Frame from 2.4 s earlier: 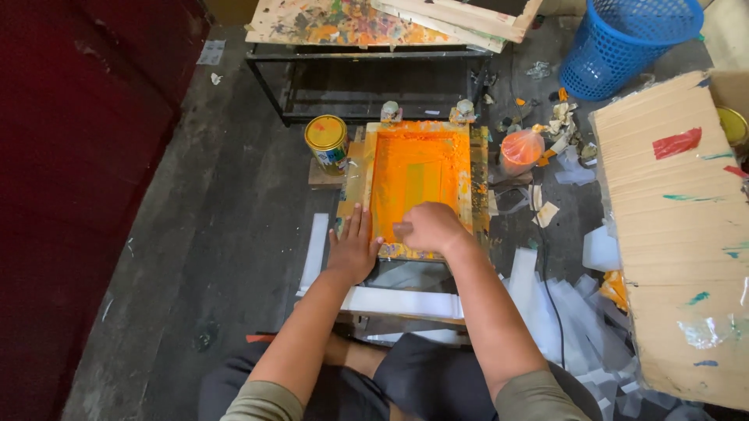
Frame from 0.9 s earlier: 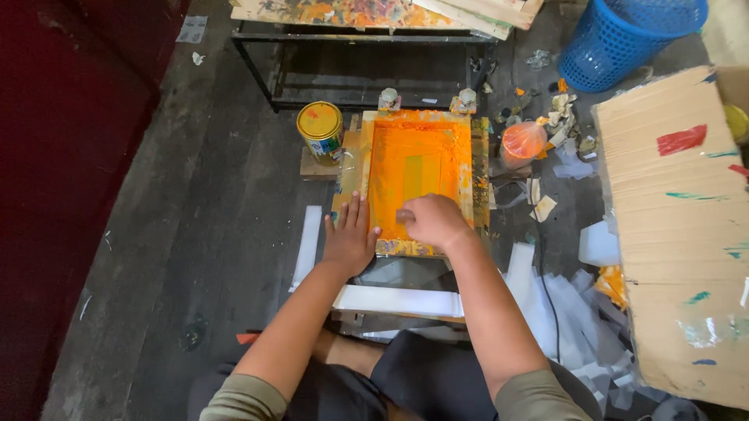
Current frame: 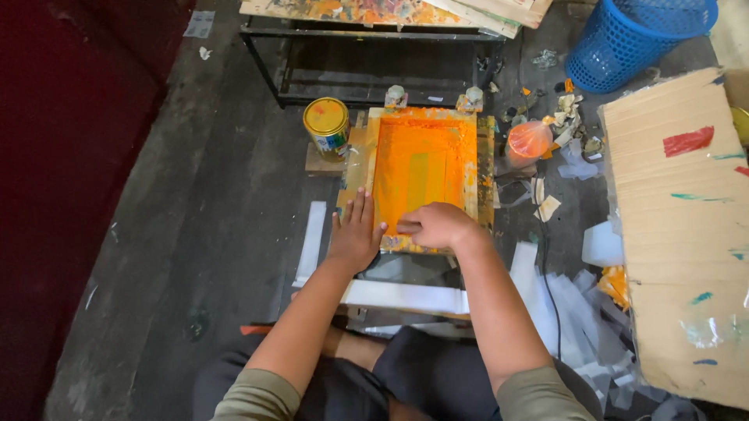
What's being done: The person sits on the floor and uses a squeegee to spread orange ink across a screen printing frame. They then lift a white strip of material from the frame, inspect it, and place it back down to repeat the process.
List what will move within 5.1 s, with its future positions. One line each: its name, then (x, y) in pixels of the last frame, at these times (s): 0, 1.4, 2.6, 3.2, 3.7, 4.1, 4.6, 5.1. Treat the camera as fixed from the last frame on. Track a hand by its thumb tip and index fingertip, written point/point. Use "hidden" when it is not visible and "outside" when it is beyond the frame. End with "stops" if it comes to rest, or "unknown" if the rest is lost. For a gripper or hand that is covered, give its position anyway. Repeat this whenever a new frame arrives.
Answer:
wooden squeegee: (408, 227) (406, 222) (404, 228) (413, 191) (405, 228) (416, 182) (412, 211) (473, 240)
left hand: (385, 221)/(370, 194) (381, 235)/(369, 207) (387, 241)/(369, 211) (396, 192)/(374, 167) (388, 235)/(369, 204) (394, 200)/(373, 170) (393, 208)/(374, 177) (370, 262)/(366, 238)
right hand: (412, 237)/(405, 218) (407, 231)/(410, 225) (408, 236)/(400, 223) (418, 203)/(407, 176) (416, 238)/(408, 233) (424, 194)/(414, 171) (420, 227)/(407, 204) (484, 257)/(471, 233)

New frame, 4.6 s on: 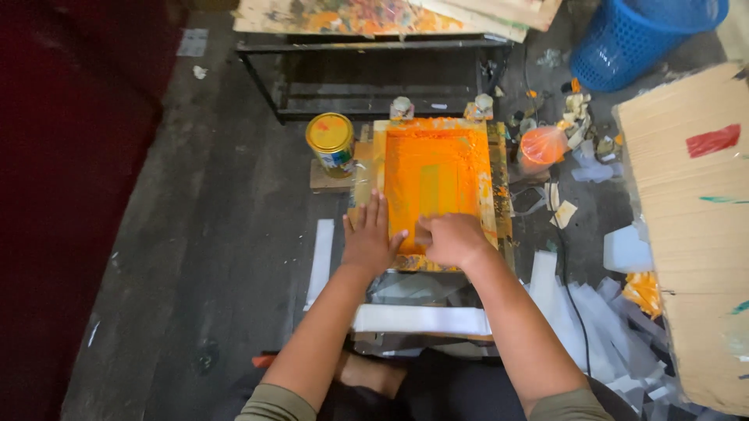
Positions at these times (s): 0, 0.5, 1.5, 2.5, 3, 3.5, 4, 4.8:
wooden squeegee: (425, 230) (497, 281) (477, 257) (511, 221) (509, 220) (509, 221) (507, 226) (495, 258)
white translucent strip: hidden hidden hidden (430, 259) (409, 259) (410, 258) (422, 264) (410, 290)
left hand: (405, 229)/(384, 197) (387, 291)/(379, 263) (385, 278)/(381, 250) (437, 305)/(427, 276) (421, 297)/(420, 277) (416, 293)/(417, 273) (404, 291)/(413, 282) (346, 280)/(355, 279)
right hand: (436, 248)/(419, 223) (507, 279)/(491, 253) (464, 277)/(461, 231) (471, 247)/(489, 225) (471, 248)/(487, 226) (471, 248)/(487, 227) (470, 252)/(488, 229) (468, 275)/(461, 237)

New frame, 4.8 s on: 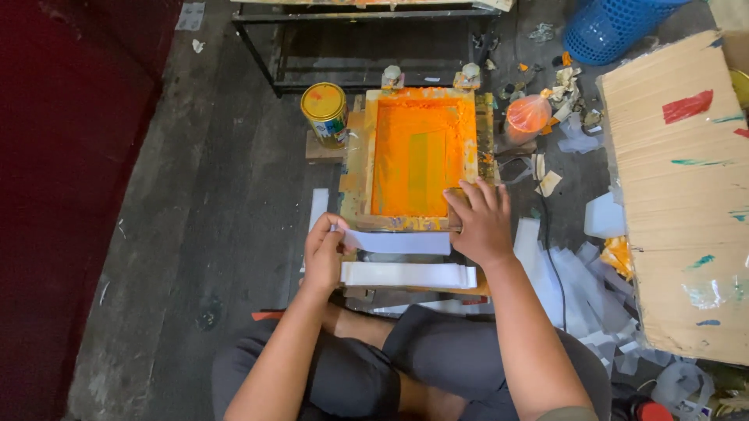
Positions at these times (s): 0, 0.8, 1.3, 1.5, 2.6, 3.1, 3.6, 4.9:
white translucent strip: (396, 242) (422, 240) (423, 233) (405, 220) (379, 215) (346, 238) (348, 239) (394, 209)
left hand: (337, 233)/(345, 232) (378, 236)/(376, 221) (375, 234)/(369, 222) (358, 227)/(351, 218) (310, 219)/(331, 192) (383, 251)/(376, 234) (388, 233)/(376, 234) (332, 214)/(333, 210)
right hand: (452, 232)/(445, 196) (384, 245)/(376, 230) (404, 230)/(395, 225) (431, 213)/(426, 205) (435, 209)/(429, 198) (399, 233)/(388, 222) (403, 233)/(393, 222) (453, 203)/(445, 198)

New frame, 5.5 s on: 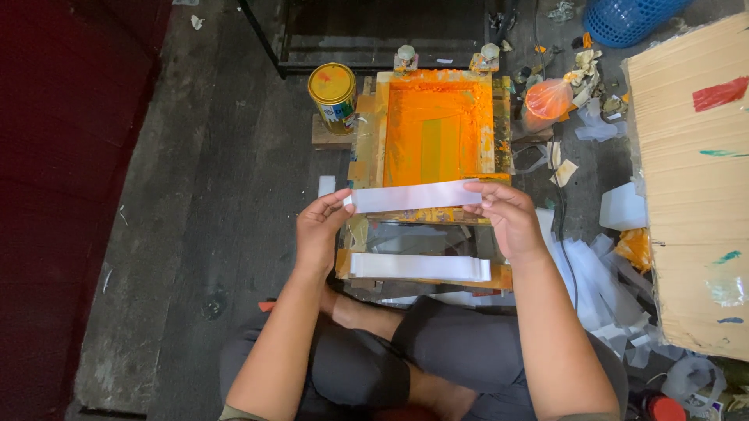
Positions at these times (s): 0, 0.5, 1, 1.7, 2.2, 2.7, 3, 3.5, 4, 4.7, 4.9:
white translucent strip: (413, 196) (420, 197) (432, 208) (438, 266) (441, 264) (439, 265) (432, 250) (413, 242) (392, 241) (360, 248) (375, 238)
left hand: (354, 207)/(347, 189) (360, 210)/(353, 195) (369, 217)/(361, 205) (377, 267)/(362, 255) (387, 272)/(374, 261) (390, 276)/(380, 266) (373, 258)/(359, 250) (347, 247)/(331, 238) (354, 260)/(367, 226) (414, 242)/(403, 229) (388, 235)/(382, 225)
right hand: (486, 204)/(470, 185) (492, 196)/(478, 161) (482, 214)/(456, 171) (410, 273)/(403, 274) (411, 274)/(402, 251) (402, 275)/(395, 257) (434, 253)/(429, 239) (479, 234)/(468, 221) (459, 236)/(451, 221) (420, 251)/(412, 235) (443, 239)/(436, 225)

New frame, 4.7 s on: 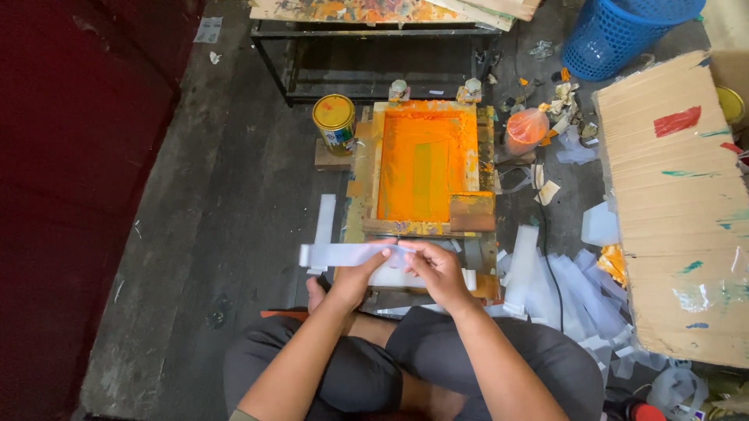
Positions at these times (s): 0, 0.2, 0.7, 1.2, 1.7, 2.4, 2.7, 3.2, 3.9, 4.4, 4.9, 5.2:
white translucent strip: (355, 254) (368, 245) (395, 231) (396, 230) (397, 228) (403, 227) (405, 228) (408, 227) (446, 255) (450, 260) (442, 260) (423, 257)
left hand: (402, 248)/(393, 238) (379, 242)/(375, 234) (347, 231)/(346, 224) (345, 229)/(346, 222) (341, 231)/(344, 226) (336, 236)/(349, 223) (352, 234)/(351, 224) (353, 233)/(351, 223) (385, 256)/(387, 240) (397, 266)/(402, 251) (381, 245)/(383, 244) (361, 234)/(366, 238)
right hand: (408, 257)/(401, 242) (428, 246)/(422, 234) (451, 233)/(450, 223) (450, 232)/(448, 223) (453, 235)/(447, 228) (463, 236)/(455, 224) (455, 233)/(454, 224) (457, 230)/(466, 208) (411, 258)/(409, 231) (402, 265)/(399, 248) (406, 261)/(404, 245) (407, 259)/(405, 242)

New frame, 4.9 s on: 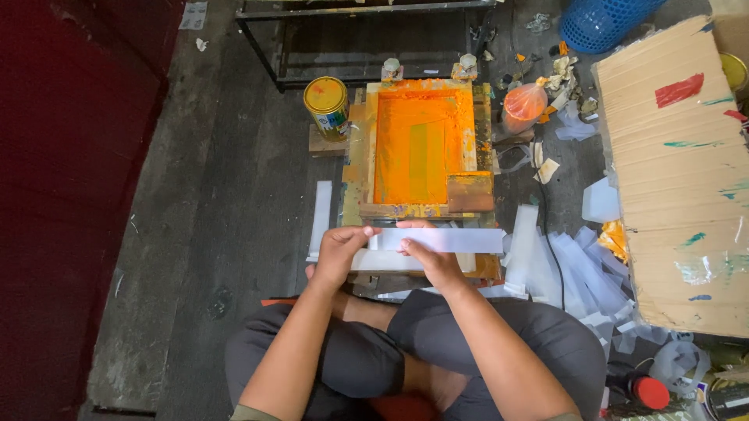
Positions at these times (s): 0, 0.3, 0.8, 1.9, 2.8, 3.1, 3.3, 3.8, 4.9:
white translucent strip: (438, 240) (419, 238) (381, 230) (367, 215) (341, 250) (344, 252) (341, 247) (357, 230) (403, 219)
left hand: (375, 227)/(378, 226) (355, 217)/(360, 221) (315, 210)/(325, 218) (322, 207)/(310, 193) (394, 244)/(399, 219) (396, 244)/(404, 225) (388, 237)/(398, 226) (363, 222)/(368, 219) (347, 214)/(349, 208)
right hand: (402, 242)/(399, 226) (402, 240)/(400, 224) (407, 235)/(405, 219) (421, 223)/(416, 216) (399, 246)/(392, 237) (396, 247)/(389, 240) (400, 241)/(394, 236) (417, 227)/(413, 223) (457, 218)/(453, 211)

